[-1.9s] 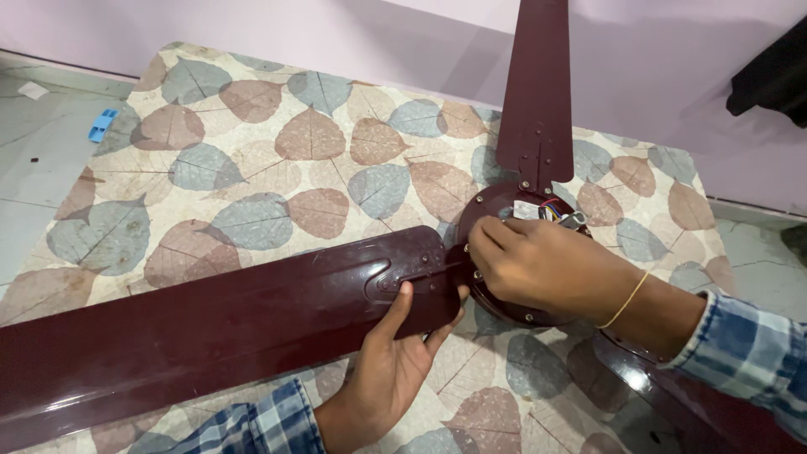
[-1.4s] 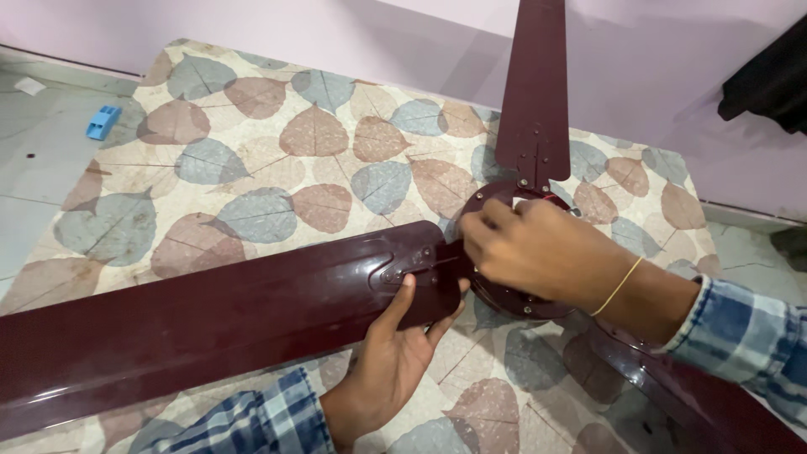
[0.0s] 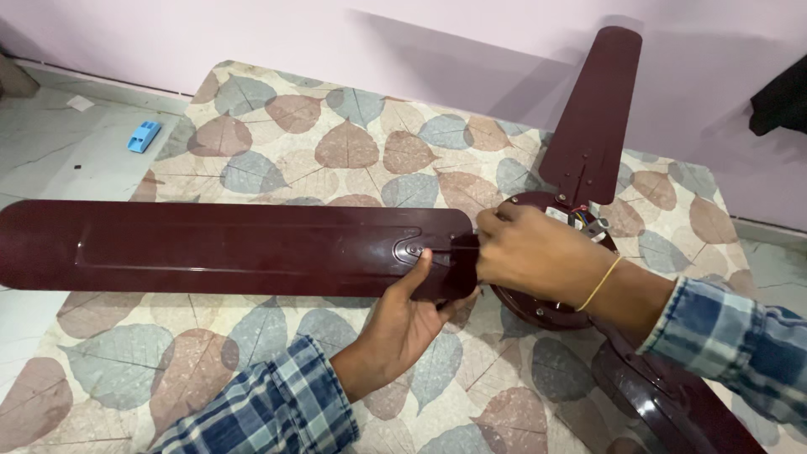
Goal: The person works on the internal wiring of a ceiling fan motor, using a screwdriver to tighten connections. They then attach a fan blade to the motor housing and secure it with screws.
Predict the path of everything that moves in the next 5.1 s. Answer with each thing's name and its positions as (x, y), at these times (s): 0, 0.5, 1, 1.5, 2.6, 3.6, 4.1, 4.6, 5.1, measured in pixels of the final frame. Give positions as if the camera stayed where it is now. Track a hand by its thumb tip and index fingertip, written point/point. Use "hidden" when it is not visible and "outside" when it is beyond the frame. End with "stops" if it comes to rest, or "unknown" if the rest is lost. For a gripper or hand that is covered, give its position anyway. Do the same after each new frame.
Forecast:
maroon fan blade: (240, 248) (251, 249) (260, 249) (270, 249) (273, 251) (282, 251) stops
right hand: (508, 260)/(503, 254) (504, 251)/(478, 216) (494, 214)/(498, 186) (496, 212)/(499, 202) (502, 212)/(512, 198) (496, 215)/(500, 202) (500, 212)/(496, 191) (514, 213)/(504, 191) (512, 212)/(503, 187)

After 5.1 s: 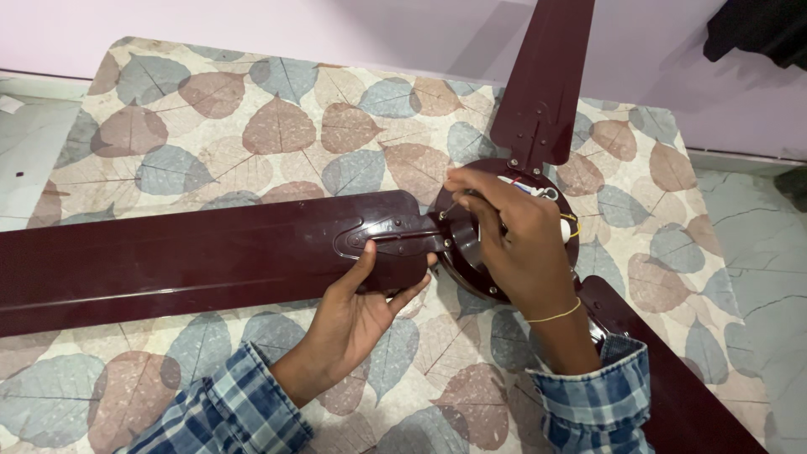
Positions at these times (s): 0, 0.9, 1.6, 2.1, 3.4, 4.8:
maroon fan blade: (208, 261) (213, 256) (206, 257) (172, 258) (209, 253) (221, 252)
small screwdriver: (456, 197) (465, 191) hidden hidden (481, 206) (456, 225)
small silver screw: (443, 216) (449, 214) (446, 217) hidden (428, 310) (428, 310)
right hand: (465, 195)/(453, 167) (475, 196)/(458, 168) (450, 223)/(452, 209) (437, 248)/(437, 236) (481, 211)/(463, 195) (467, 230)/(452, 212)

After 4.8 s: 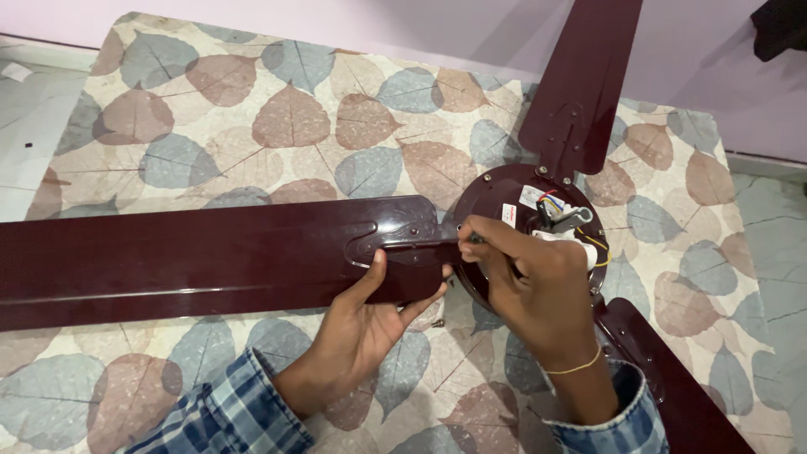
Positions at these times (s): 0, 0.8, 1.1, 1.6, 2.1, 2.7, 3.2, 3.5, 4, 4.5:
maroon fan blade: (214, 262) (213, 256) (201, 266) (191, 258) (186, 255) (184, 257) (181, 261) (181, 258) stops
right hand: (483, 245)/(468, 226) (495, 260)/(497, 246) (517, 257)/(500, 234) (515, 252)/(510, 239) (504, 254)/(496, 243) (507, 273)/(500, 257) (524, 237)/(512, 224) (500, 250)/(506, 241) (514, 236)/(481, 222) (509, 249)/(484, 233)

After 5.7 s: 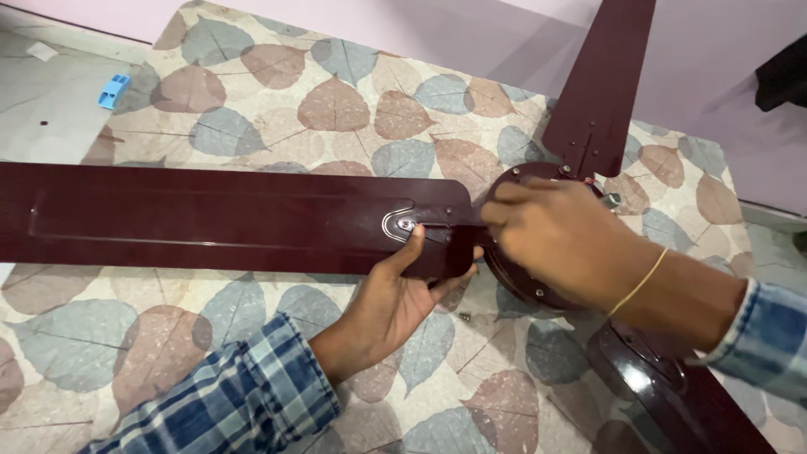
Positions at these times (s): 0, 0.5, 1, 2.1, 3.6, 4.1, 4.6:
right hand: (529, 259)/(508, 247) (520, 254)/(522, 245) (527, 239)/(513, 229) (509, 237)/(504, 219) (519, 239)/(497, 226) (525, 250)/(518, 232) (518, 251)/(508, 237)

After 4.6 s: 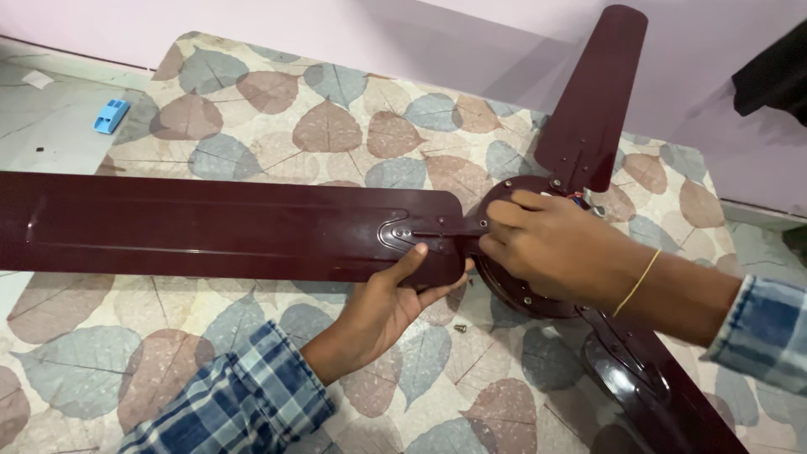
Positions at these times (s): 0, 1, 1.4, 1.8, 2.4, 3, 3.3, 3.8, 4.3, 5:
maroon fan blade: (237, 231) (230, 231) (231, 240) (232, 236) (245, 223) (246, 229) (237, 246) (229, 265) (234, 241) (234, 234)
small screwdriver: hidden hidden (477, 233) (499, 231) (469, 379) (483, 361) (471, 336) (485, 275) (494, 221) (478, 224)
small silver screw: (460, 328) (460, 328) (460, 328) (460, 328) (460, 328) (460, 328) (458, 322) (484, 265) (478, 245) (472, 220)
left hand: (422, 244)/(448, 238) (421, 245)/(449, 241) (424, 246)/(450, 239) (425, 245)/(446, 238) (421, 245)/(439, 239) (419, 251)/(430, 240) (419, 256)/(429, 247) (413, 259)/(428, 245) (414, 251)/(426, 236) (414, 249)/(429, 240)
right hand: (509, 258)/(499, 245) (514, 250)/(497, 236) (522, 255)/(491, 224) (531, 236)/(542, 236) (512, 430)/(487, 373) (488, 377)/(492, 350) (465, 336)/(465, 319) (486, 285)/(489, 268) (509, 214)/(497, 198) (500, 233)/(482, 208)

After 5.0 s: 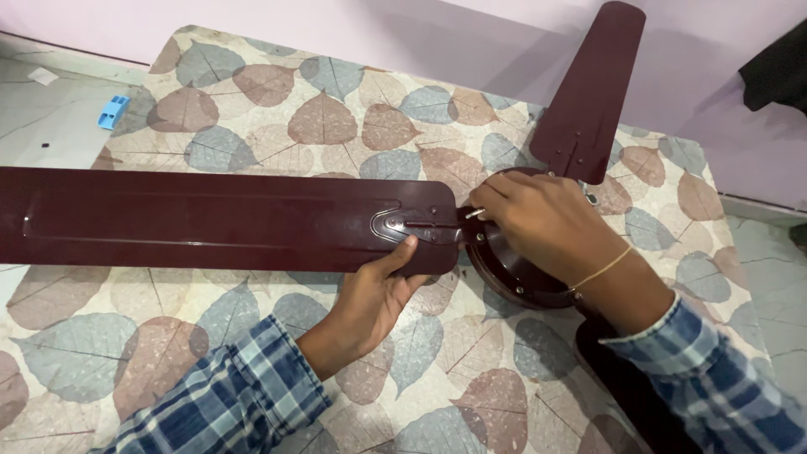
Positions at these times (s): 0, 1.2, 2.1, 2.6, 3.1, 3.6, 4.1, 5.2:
maroon fan blade: (232, 222) (229, 215) (215, 220) (212, 222) (220, 212) (205, 231) (239, 239) (253, 238)
small screwdriver: (474, 213) (479, 196) (463, 214) (461, 210) hidden hidden hidden hidden
small silver screw: (468, 209) (478, 212) (468, 219) (482, 211) (501, 198) (501, 198) (501, 198) hidden
left hand: (410, 238)/(426, 229) (405, 233)/(419, 222) (402, 239)/(423, 232) (399, 242)/(414, 237) (407, 242)/(422, 241) (386, 253)/(421, 272) (451, 242)/(455, 226) (464, 239)/(494, 222)
right hand: (496, 222)/(479, 197) (478, 195)/(500, 203) (469, 223)/(486, 213) (461, 214)/(477, 222) (560, 177)/(531, 178) (507, 290)/(494, 266) (486, 308)/(492, 268) (488, 305)/(487, 267)

